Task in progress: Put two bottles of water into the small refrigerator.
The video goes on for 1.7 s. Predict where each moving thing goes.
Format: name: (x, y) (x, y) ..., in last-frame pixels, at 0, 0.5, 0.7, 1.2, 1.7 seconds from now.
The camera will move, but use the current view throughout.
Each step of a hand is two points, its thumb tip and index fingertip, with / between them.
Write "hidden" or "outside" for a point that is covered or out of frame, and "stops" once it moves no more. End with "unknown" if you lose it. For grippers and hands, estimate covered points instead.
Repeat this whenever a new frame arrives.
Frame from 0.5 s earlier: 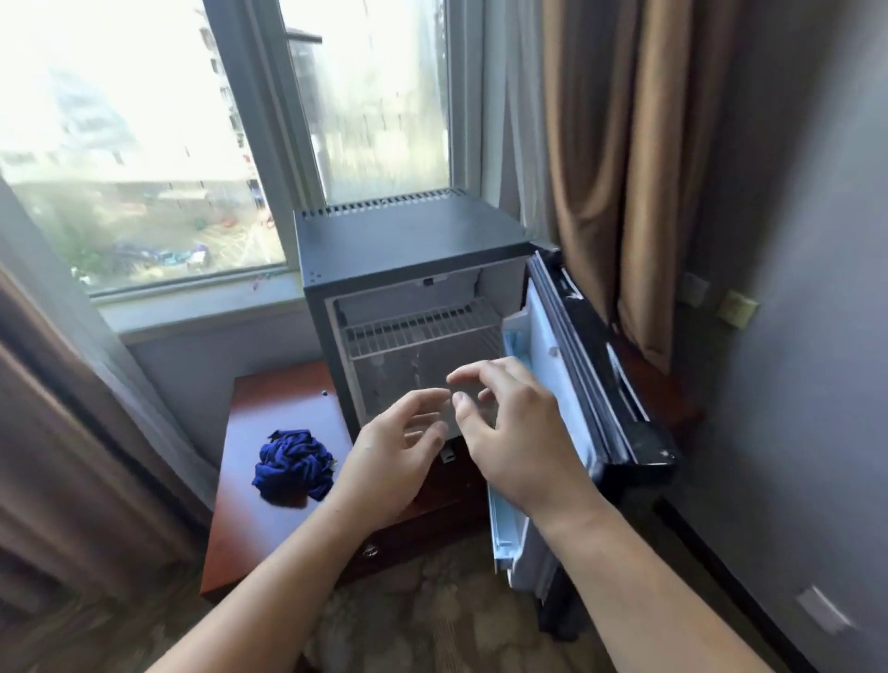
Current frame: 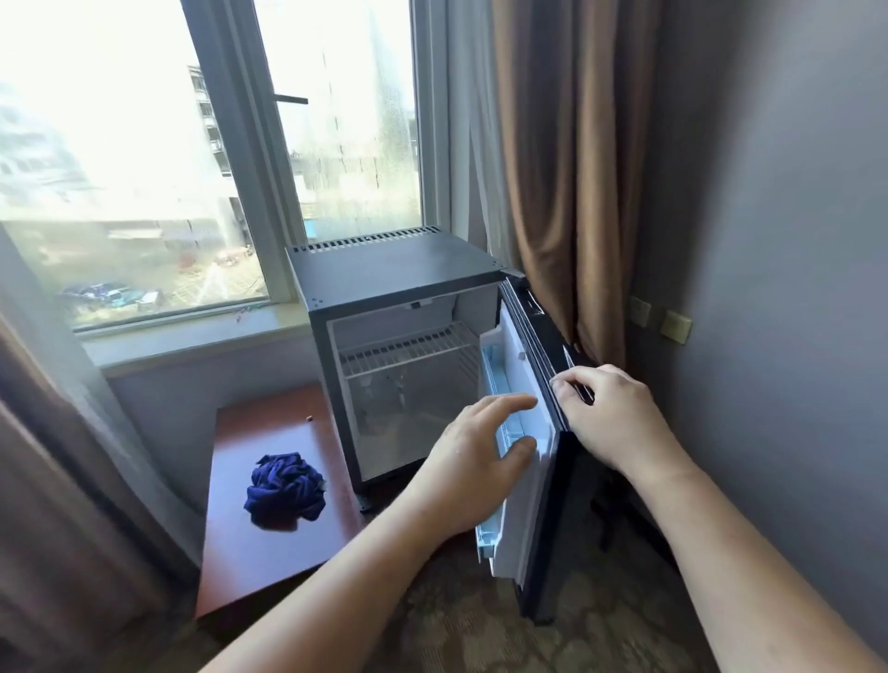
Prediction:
black mini fridge door: (538, 447) (446, 421) (442, 387) (452, 348) (453, 348)
left hand: (529, 437)/(536, 395) (417, 389)/(418, 376) (358, 356)/(366, 349) (323, 324)/(334, 311) (324, 157)/(352, 208)
right hand: (560, 385)/(547, 386) (431, 375)/(412, 360) (390, 360)/(370, 338) (366, 347)/(344, 312) (406, 165)/(402, 205)

